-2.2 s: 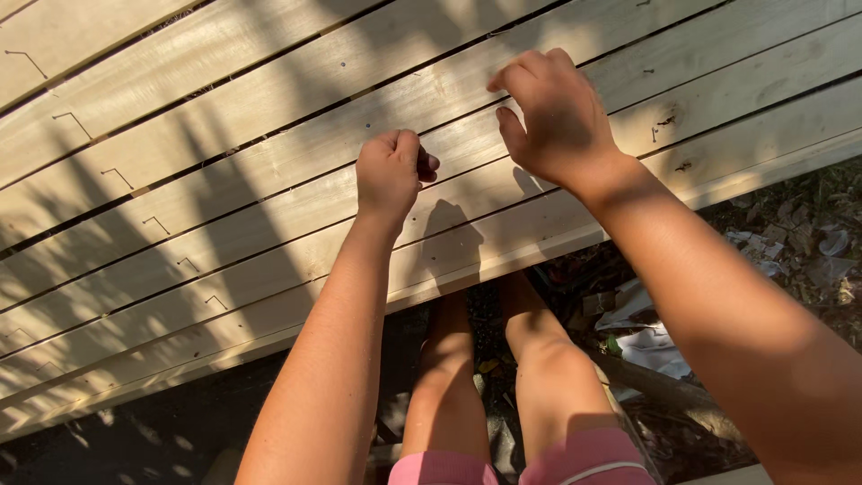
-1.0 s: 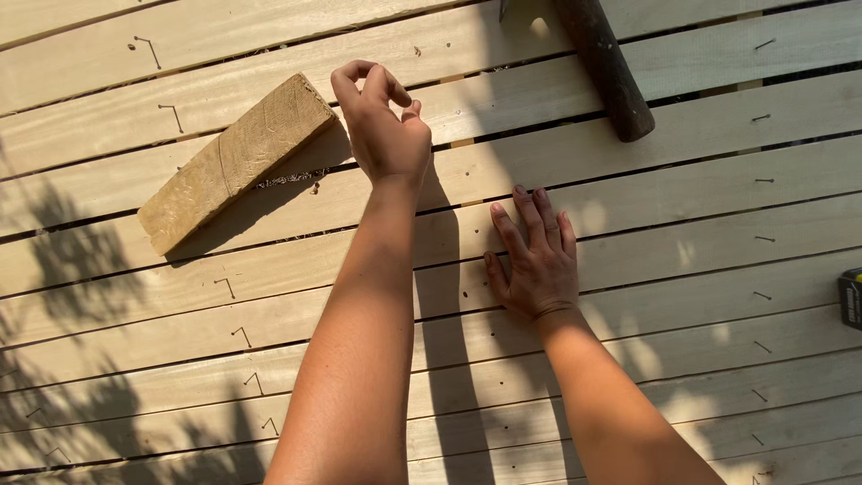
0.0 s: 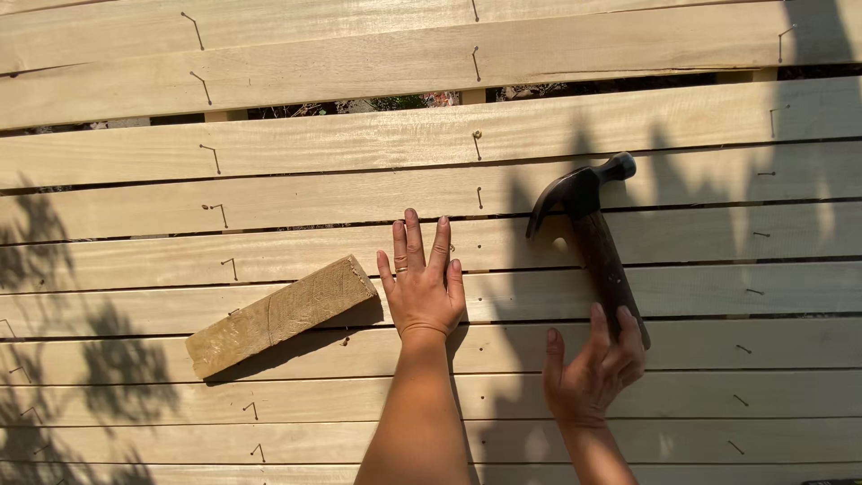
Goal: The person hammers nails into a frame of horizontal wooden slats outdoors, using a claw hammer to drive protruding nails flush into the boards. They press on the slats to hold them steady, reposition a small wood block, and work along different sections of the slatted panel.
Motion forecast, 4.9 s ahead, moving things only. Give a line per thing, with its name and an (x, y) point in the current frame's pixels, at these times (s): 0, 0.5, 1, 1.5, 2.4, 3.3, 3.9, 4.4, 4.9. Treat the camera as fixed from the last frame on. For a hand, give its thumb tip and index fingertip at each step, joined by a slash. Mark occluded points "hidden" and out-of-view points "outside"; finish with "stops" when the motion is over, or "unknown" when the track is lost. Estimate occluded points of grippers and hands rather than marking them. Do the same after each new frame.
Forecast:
claw hammer with wooden handle: (595, 245) (629, 77) (641, 34) (641, 34) (641, 34) (641, 34) (640, 38) (531, 253) (541, 213)
left hand: (453, 259)/(445, 217) (456, 267)/(445, 224) (455, 273)/(444, 229) (452, 283)/(440, 240) (453, 174)/(434, 121) (445, 178)/(432, 134) (447, 167)/(434, 121) (447, 133)/(436, 84) (438, 117)/(421, 62)
right hand: (552, 332)/(592, 310) (620, 114)/(653, 81) (498, 120)/(508, 68) (497, 94)/(512, 37) (503, 100)/(516, 39) (501, 104)/(514, 45) (619, 76)/(667, 45) (528, 281)/(536, 263) (541, 254)/(549, 249)

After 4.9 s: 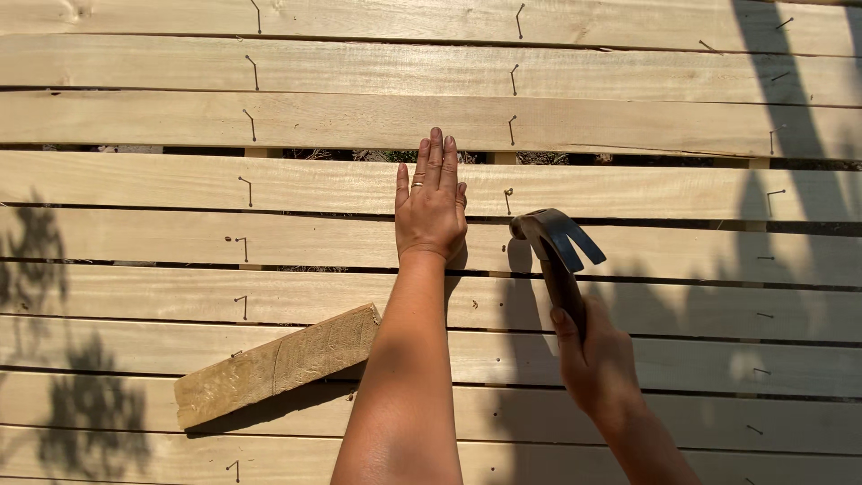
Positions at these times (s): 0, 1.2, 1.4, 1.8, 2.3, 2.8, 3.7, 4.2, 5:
claw hammer with wooden handle: (560, 276) (653, 104) (653, 104) (653, 104) (653, 104) (644, 119) (642, 262) (532, 268) (596, 244)
right hand: (558, 315)/(563, 311) (532, 165)/(539, 130) (527, 172)/(534, 136) (527, 178)/(533, 144) (524, 177)/(532, 139) (628, 151)/(665, 123) (599, 280)/(575, 260) (551, 308)/(556, 297) (591, 276)/(590, 277)

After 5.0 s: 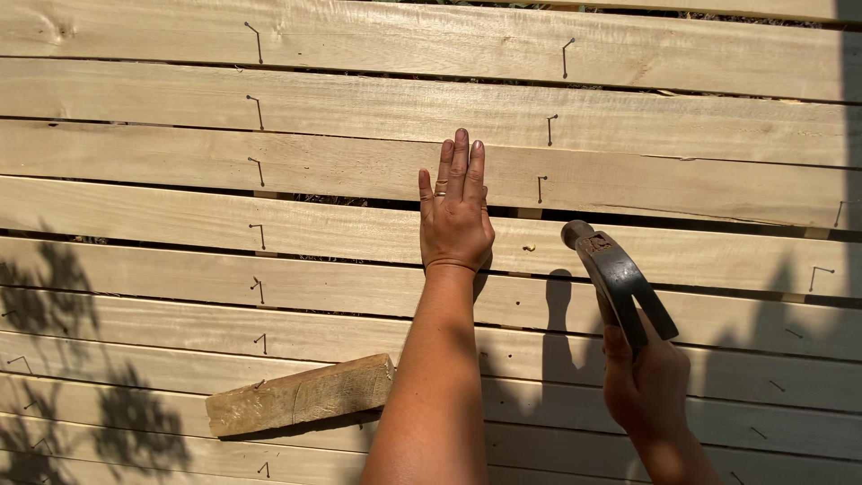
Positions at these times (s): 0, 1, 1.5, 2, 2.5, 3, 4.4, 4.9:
claw hammer with wooden handle: (622, 296) (654, 202) (589, 283) (746, 112) stops
small wood block: (300, 396) (300, 396) (300, 396) (300, 396) (300, 396) (300, 396) (401, 205) (448, 91)
left hand: (476, 191)/(479, 140) (477, 192)/(482, 142) (478, 193)/(479, 141) (484, 192)/(477, 145) (483, 193)/(470, 148) (483, 193)/(473, 153) (464, 196)/(364, 153) (520, 101)/(424, 58)
right hand: (611, 326)/(611, 319) (632, 230)/(675, 223) (590, 309)/(604, 309) (650, 163)/(660, 139) (579, 197)/(591, 165) (579, 211)/(596, 171) (567, 191)/(606, 134) (561, 197)/(592, 143)

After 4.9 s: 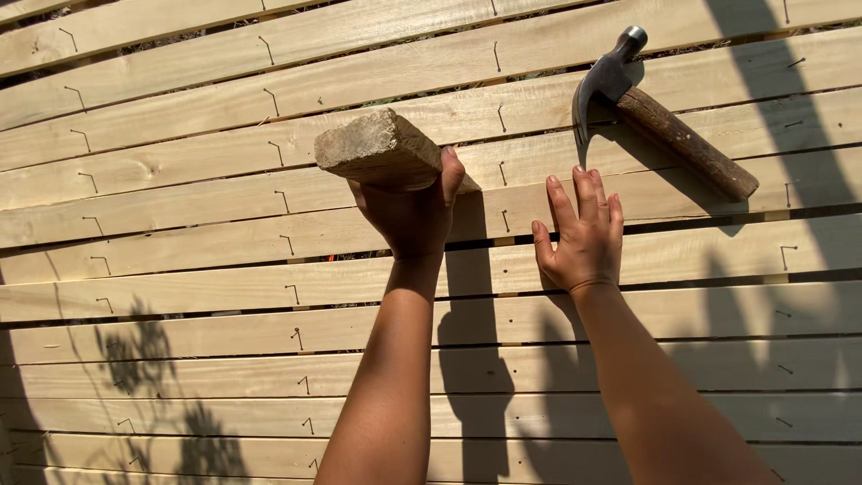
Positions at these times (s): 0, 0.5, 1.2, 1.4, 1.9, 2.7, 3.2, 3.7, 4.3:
small wood block: (388, 154) (389, 133) (423, 125) (450, 174) (403, 184) (419, 156) (459, 229) (416, 180) (445, 191)
left hand: (459, 147)/(382, 133) (452, 150)/(375, 136) (469, 139)/(419, 138) (500, 176)/(453, 166) (451, 191)/(395, 187) (479, 159)/(413, 143) (503, 198)/(454, 201) (477, 175)/(419, 166) (495, 183)/(452, 172)
right hand: (531, 215)/(545, 166) (539, 229)/(557, 182) (533, 241)/(552, 187) (532, 241)/(551, 189) (533, 259)/(549, 211) (525, 171)/(521, 141) (513, 178)/(515, 130) (515, 170)/(515, 129) (519, 174)/(518, 135)

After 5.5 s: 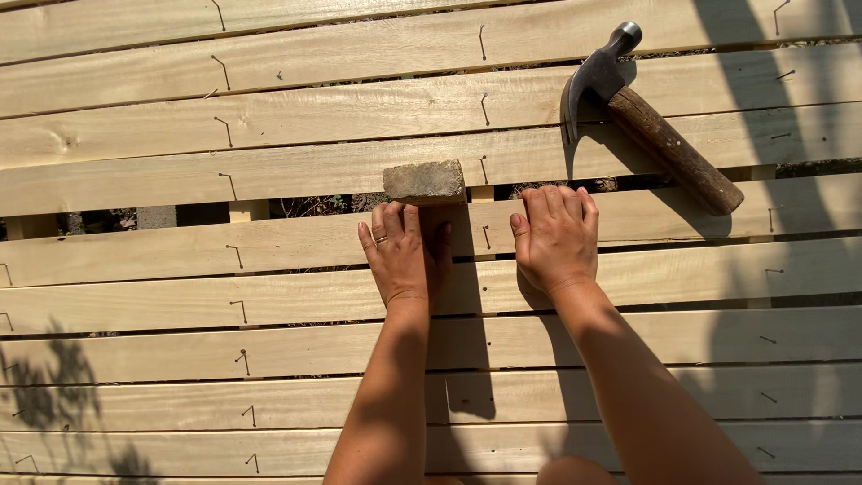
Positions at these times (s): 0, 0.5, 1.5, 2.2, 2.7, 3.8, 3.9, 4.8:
claw hammer with wooden handle: (644, 124) (644, 124) (644, 124) (644, 124) (627, 128) (520, 260) (504, 240) (602, 108)
small wood block: (426, 187) (432, 174) (416, 30) stops
long pale wooden slat: (486, 228) (465, 233) (490, 227) (487, 228) (486, 229) (476, 226) (463, 228) (482, 227)
left hand: (446, 222)/(407, 202) (415, 226)/(412, 199) (461, 227)/(421, 204) (457, 224)/(421, 206) (453, 225)/(419, 208) (451, 216)/(423, 200) (455, 214)/(427, 199) (439, 218)/(418, 178)
right hand: (516, 213)/(523, 198) (434, 195)/(446, 155) (512, 216)/(530, 197) (515, 218)/(527, 199) (598, 120)/(632, 114) (518, 268)/(516, 256) (508, 248)/(510, 252) (610, 129)/(629, 125)

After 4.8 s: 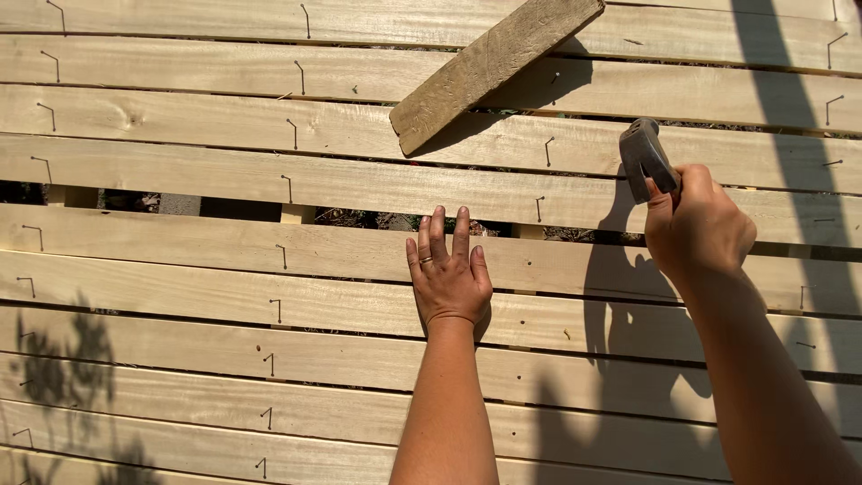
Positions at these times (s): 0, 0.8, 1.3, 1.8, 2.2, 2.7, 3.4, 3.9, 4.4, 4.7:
claw hammer with wooden handle: (657, 175) (715, 152) (715, 152) (715, 152) (715, 152) (706, 147) (582, 269) (596, 237) (631, 218) (703, 91)
long pale wooden slat: (539, 199) (530, 220) (533, 215) (533, 221) (535, 223) (534, 223) (524, 223) (531, 223) stops
left hand: (477, 251)/(463, 209) (494, 232)/(491, 188) (510, 224)/(497, 185) (510, 233)/(497, 195) (511, 233)/(499, 197) (511, 231)/(500, 197) (501, 224)/(501, 193) (484, 241)/(494, 191) (488, 232)/(493, 188) (486, 231)/(491, 186)
right hand: (658, 193)/(674, 192) (561, 230)/(576, 200) (562, 221)/(580, 196) (564, 230)/(576, 206) (565, 231)/(578, 208) (684, 173)/(727, 163) (567, 312)/(580, 311) (577, 292)/(588, 300) (627, 260)/(648, 256) (691, 127)/(730, 103)

